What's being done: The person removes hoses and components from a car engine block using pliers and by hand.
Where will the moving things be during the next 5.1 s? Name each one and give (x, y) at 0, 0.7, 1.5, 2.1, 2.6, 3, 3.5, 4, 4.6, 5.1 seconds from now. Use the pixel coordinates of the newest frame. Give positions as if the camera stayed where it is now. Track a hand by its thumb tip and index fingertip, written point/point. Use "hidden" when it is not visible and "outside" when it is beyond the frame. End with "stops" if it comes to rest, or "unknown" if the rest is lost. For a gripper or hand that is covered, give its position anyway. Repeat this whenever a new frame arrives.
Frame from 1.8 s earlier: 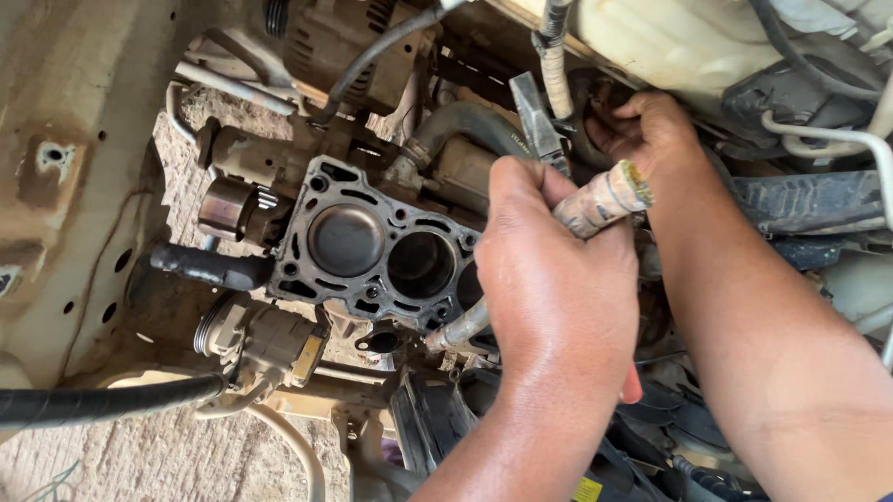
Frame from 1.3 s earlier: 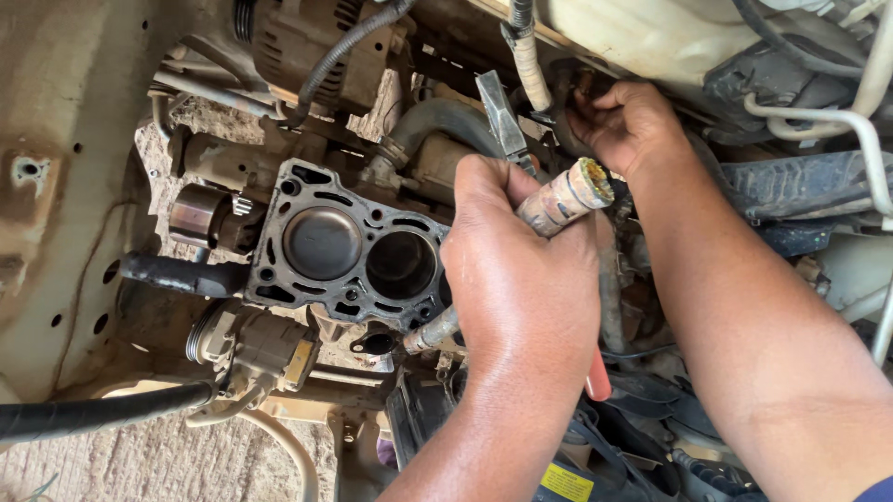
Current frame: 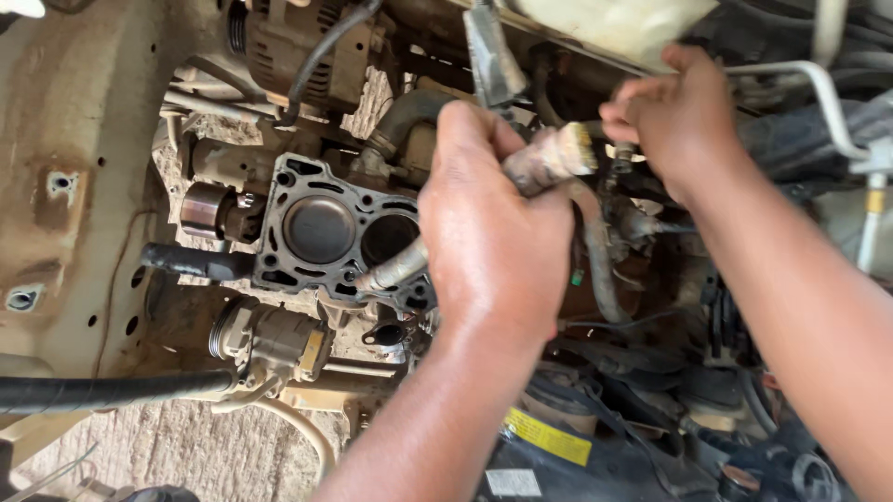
short hose with crusty flared end: (530, 167) (572, 203) (564, 201) (565, 199) (567, 198) (566, 197) (574, 199) stops
red-handled pliers: (500, 86) (583, 122) (557, 109) (558, 106) (560, 100) (560, 99) (568, 102) (573, 104) (580, 110) (574, 99)
curved heater hose with clamp: (553, 117) (553, 117) (559, 115) (556, 118) (558, 123) (558, 123) (559, 122) (562, 130) stops
left hand: (551, 180)/(504, 152) (580, 203)/(567, 179) (563, 205)/(548, 167) (559, 203)/(550, 166) (557, 202)/(550, 164) (559, 202)/(553, 163) (570, 206)/(562, 170) (575, 202)/(564, 166) (585, 205)/(575, 165) (575, 202)/(564, 166)
right hand: (632, 93)/(644, 66) (716, 349)/(713, 315) (634, 118)/(652, 84) (648, 136)/(649, 110) (641, 142)/(647, 116) (650, 124)/(650, 118) (643, 129)/(638, 126) (630, 158)/(613, 148) (614, 174)/(616, 164) (615, 160)/(619, 148)

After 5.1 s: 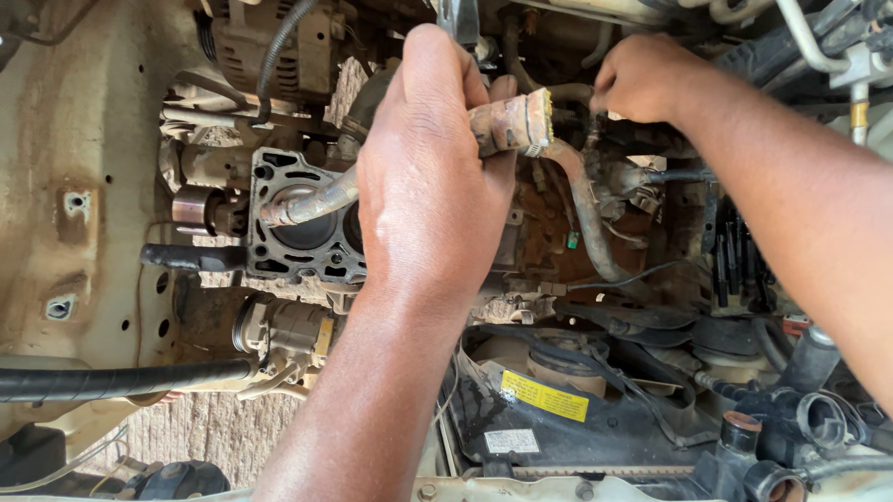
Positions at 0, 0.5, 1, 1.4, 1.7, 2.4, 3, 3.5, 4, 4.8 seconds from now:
short hose with crusty flared end: (491, 128) (491, 125) (499, 127) (493, 130) (491, 123) (479, 117) (481, 112) (485, 108) (411, 129) (313, 88)
red-handled pliers: (460, 25) (459, 22) (464, 19) (458, 18) (455, 11) (440, 10) outside outside (395, 17) (421, 20)
curved heater hose with clamp: (555, 92) (545, 91) (542, 77) (537, 83) (528, 79) (540, 101) (525, 95) (529, 87) (507, 91) (505, 81)
left hand: (497, 135)/(459, 93) (497, 137)/(459, 89) (500, 129)/(462, 90) (502, 128)/(461, 97) (507, 118)/(460, 94) (498, 83)/(449, 91) (502, 93)/(446, 74) (507, 78)/(450, 71) (453, 104)/(399, 90) (445, 107)/(414, 70)
right hand: (595, 108)/(600, 94) (581, 101)/(605, 103) (593, 47)/(599, 52) (582, 111)/(567, 71) (555, 94)/(558, 64) (568, 69)/(580, 67) (541, 72)/(541, 93) (528, 73)/(537, 84) (519, 77)/(541, 83) (522, 52)/(531, 71)

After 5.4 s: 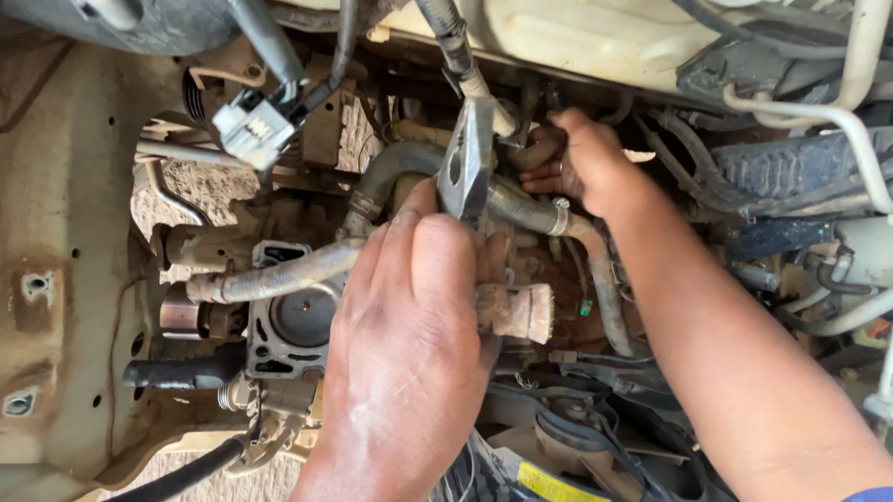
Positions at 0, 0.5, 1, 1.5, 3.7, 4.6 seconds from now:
short hose with crusty flared end: (332, 261) (321, 284) (338, 303) (641, 485) hidden hidden
red-handled pliers: (467, 181) (473, 194) (542, 208) outside outside (699, 240)
curved heater hose with clamp: (536, 153) (532, 169) (584, 164) stops
left hand: (484, 268)/(452, 249) (469, 276)/(458, 256) (463, 310)/(496, 269) outside (830, 295)/(762, 280) (620, 254)/(605, 253)
right hand: (557, 117)/(538, 130) (543, 118)/(565, 117) (593, 200)/(598, 142) outside/(737, 427) outside (735, 265)/(692, 223)

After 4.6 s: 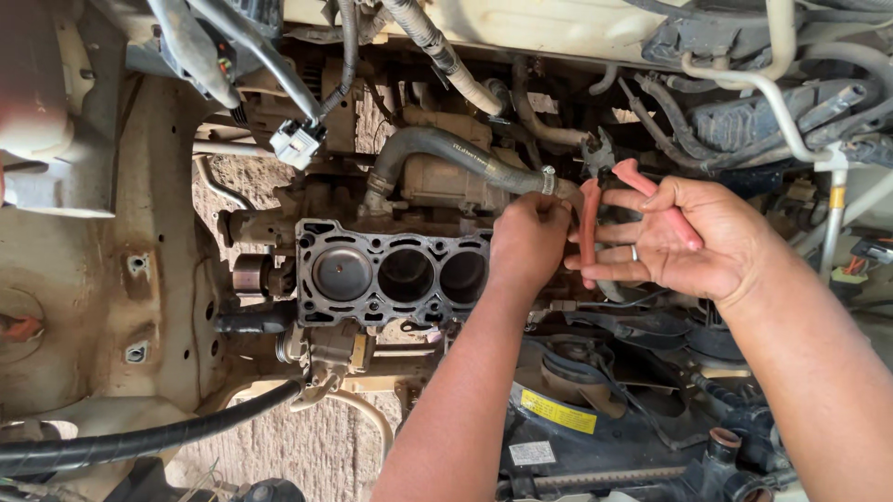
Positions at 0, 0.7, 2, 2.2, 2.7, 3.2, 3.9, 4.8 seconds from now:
red-handled pliers: (614, 188) (600, 180) (590, 201) (598, 185) (599, 141) (587, 181) (598, 226) (607, 178)
curved heater hose with clamp: (541, 131) (541, 131) (536, 143) (541, 131) (551, 114) (541, 96) (579, 113) (594, 106)
left hand: (563, 206)/(556, 206) (563, 203)/(557, 201) (552, 164)/(551, 163) (536, 166)/(557, 130) (565, 153)/(570, 97) (534, 149)/(587, 130) (600, 189)/(572, 214) (567, 118)/(586, 117)
right hand: (638, 207)/(613, 173) (637, 193)/(601, 174) (609, 218)/(581, 186) (612, 205)/(593, 166) (603, 167)/(602, 128) (582, 199)/(580, 190) (612, 205)/(543, 237) (598, 218)/(577, 222)

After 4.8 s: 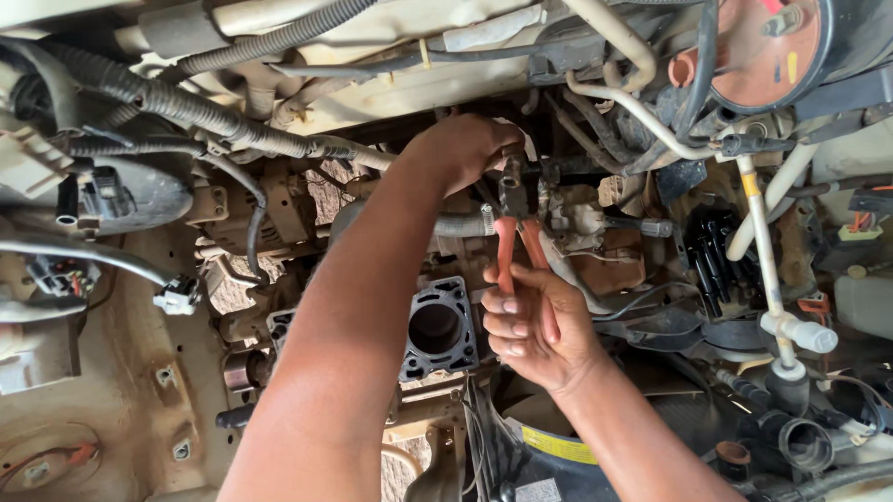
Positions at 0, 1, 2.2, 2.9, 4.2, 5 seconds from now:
red-handled pliers: (513, 223) (497, 196) (559, 282) (561, 278) (515, 175) (520, 159)
curved heater hose with clamp: (495, 151) (497, 146) (486, 160) (479, 150) (452, 149) (453, 147)
left hand: (496, 155)/(518, 146) (492, 183)/(518, 127) (501, 178)/(514, 129) (501, 164)/(498, 154) (483, 164)/(464, 167) (486, 158)/(465, 166)
right hand: (516, 263)/(492, 273) (488, 204)/(482, 189) (561, 367)/(531, 320) (552, 348)/(549, 302) (488, 184)/(485, 203) (506, 147)/(489, 147)

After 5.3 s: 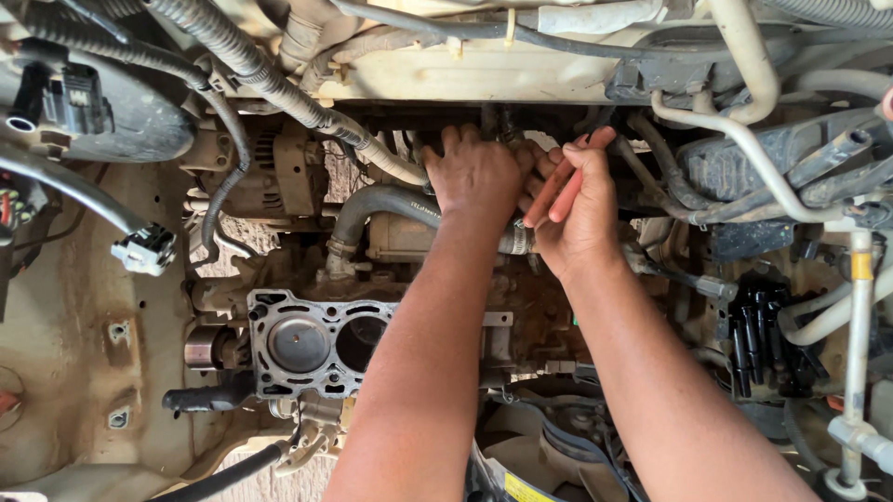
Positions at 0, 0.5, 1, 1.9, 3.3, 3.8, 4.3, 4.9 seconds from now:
red-handled pliers: (575, 165) (565, 161) (563, 150) (560, 166) (547, 135) (546, 131) (526, 106) (569, 92)
left hand: (525, 150)/(494, 162) (486, 184)/(491, 162) (474, 162)/(478, 140) (496, 149)/(492, 147) (517, 150)/(519, 128) (516, 148)/(493, 107) (516, 111)/(532, 100) (549, 115)/(556, 104)
right hand: (571, 146)/(554, 154) (573, 148)/(551, 145) (567, 136)/(567, 133) (550, 237)/(583, 177) (550, 182)/(574, 170) (540, 169)/(562, 162) (535, 149)/(555, 147) (569, 127)/(595, 105)

